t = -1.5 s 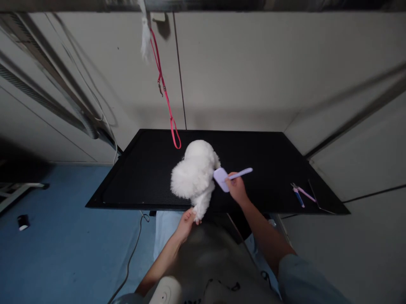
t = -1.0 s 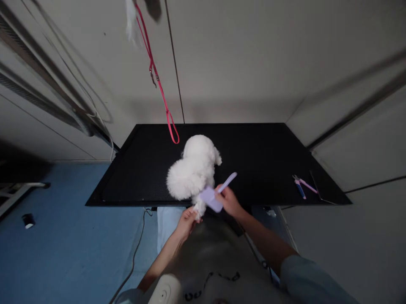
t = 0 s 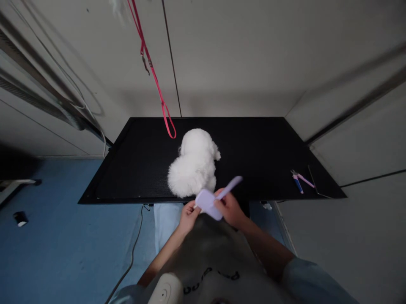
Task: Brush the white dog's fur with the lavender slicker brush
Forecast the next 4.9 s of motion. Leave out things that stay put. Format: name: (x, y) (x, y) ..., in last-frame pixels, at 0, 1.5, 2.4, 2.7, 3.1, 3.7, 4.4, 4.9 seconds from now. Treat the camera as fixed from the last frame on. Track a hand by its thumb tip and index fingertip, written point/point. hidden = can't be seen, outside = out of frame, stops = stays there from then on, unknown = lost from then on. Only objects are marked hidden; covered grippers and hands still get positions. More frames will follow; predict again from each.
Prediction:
lavender slicker brush: (214, 201) (227, 186) (214, 198) (216, 192) (225, 185) (216, 203) (230, 193) (234, 188)
left hand: (202, 204)/(203, 203) (204, 206)/(204, 202) (209, 204)/(209, 201) (209, 204)/(210, 201) (208, 207)/(210, 204) (209, 213)/(210, 210) (212, 215)/(214, 213) (211, 213)/(213, 211)
right hand: (219, 194)/(220, 190) (220, 192)/(221, 189) (219, 190)/(220, 187) (220, 190)/(220, 186) (221, 191)/(220, 187) (221, 194)/(221, 192) (225, 199)/(226, 196) (228, 195)/(230, 192)

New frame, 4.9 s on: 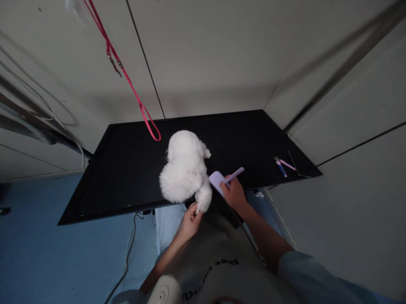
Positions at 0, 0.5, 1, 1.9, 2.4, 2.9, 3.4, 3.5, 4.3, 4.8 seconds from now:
lavender slicker brush: (223, 182) (210, 194) (206, 198) (210, 181) (204, 190) (207, 181) (208, 201) (211, 199) (204, 193) (215, 180)
fluffy white dog: (186, 167) (185, 167) (183, 167) (179, 167) (178, 166) (177, 165) (183, 163) (184, 162) (188, 160) (187, 161)
left hand: (204, 210)/(206, 208) (202, 210)/(205, 212) (201, 209)/(204, 209) (194, 209)/(193, 218) (191, 211)/(194, 216) (189, 206)/(192, 211) (199, 202)/(200, 198) (200, 200)/(201, 190) (183, 185)/(184, 183) (174, 188)/(175, 184)
right hand: (219, 189)/(220, 187) (211, 190)/(212, 188) (210, 186)/(211, 184) (208, 186)/(209, 183) (205, 189)/(206, 186) (207, 184)/(208, 183) (201, 194)/(203, 199) (205, 193)/(205, 198) (209, 193)/(209, 190) (216, 181)/(215, 179)

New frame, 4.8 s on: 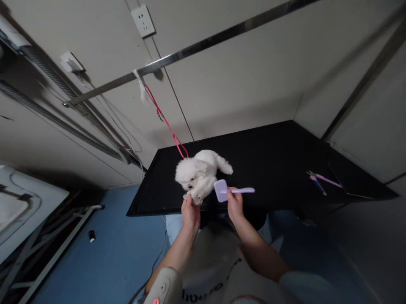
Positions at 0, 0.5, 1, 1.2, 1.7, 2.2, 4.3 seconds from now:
lavender slicker brush: (227, 191) (220, 189) (226, 189) (223, 190) (213, 192) (205, 195) (214, 206)
left hand: (190, 194)/(192, 191) (192, 189)/(193, 186) (188, 186)/(190, 184) (187, 187)/(189, 184) (185, 187)/(186, 186) (184, 188)/(186, 187) (232, 175)/(222, 179)
right hand: (227, 191)/(229, 191) (222, 187)/(224, 186) (218, 190)/(221, 190) (217, 191)/(220, 192) (214, 191)/(217, 192) (209, 190)/(212, 190) (213, 204)/(220, 208)

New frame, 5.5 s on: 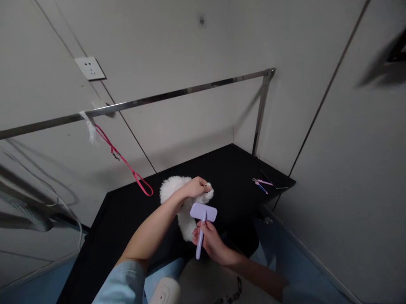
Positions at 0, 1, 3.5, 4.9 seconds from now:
lavender slicker brush: (203, 220) (207, 199) (210, 203) (181, 235)
fluffy white dog: (184, 203) (184, 201) (164, 202) (155, 212)
left hand: (214, 188)/(204, 192) (211, 181)/(203, 187) (180, 222)/(183, 219) (158, 232)/(161, 235)
right hand: (203, 213)/(200, 218) (202, 213)/(202, 215) (206, 205)/(210, 210) (178, 242)/(182, 247)

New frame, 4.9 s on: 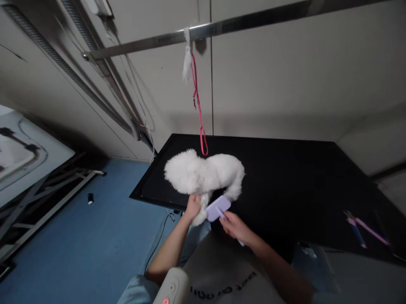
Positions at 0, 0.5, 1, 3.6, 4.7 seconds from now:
lavender slicker brush: (220, 211) (218, 188) (247, 193) (233, 179) (223, 202)
fluffy white dog: (205, 176) (199, 179) (199, 179) (232, 159) (228, 165)
left hand: (202, 193)/(203, 198) (199, 196)/(198, 206) (195, 194)/(190, 206) (224, 164)/(213, 170) (218, 165)/(208, 171)
right hand: (216, 215)/(217, 220) (227, 199)/(227, 196) (243, 198)/(243, 201) (224, 194)/(227, 196) (220, 199)/(220, 201)

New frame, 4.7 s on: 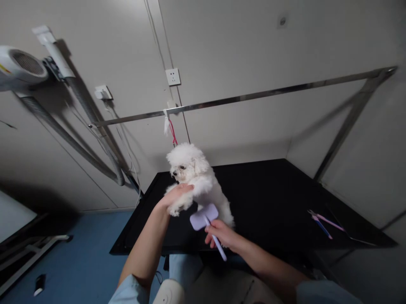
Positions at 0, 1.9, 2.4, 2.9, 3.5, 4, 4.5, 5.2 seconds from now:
lavender slicker brush: (207, 220) (203, 229) (208, 220) (223, 212) (200, 230) (210, 229) (199, 235) (198, 224)
fluffy white dog: (202, 184) (186, 212) (190, 211) (194, 211) (191, 212) (189, 210) (187, 210) hidden
left hand: (194, 185)/(189, 192) (180, 240)/(180, 247) unknown
right hand: (204, 217)/(205, 220) (214, 230)/(214, 231) (217, 225)/(217, 228) (226, 220)/(228, 224) (218, 227)/(219, 229) (214, 238)/(212, 237) (205, 246)/(203, 249) (199, 240)/(195, 237)

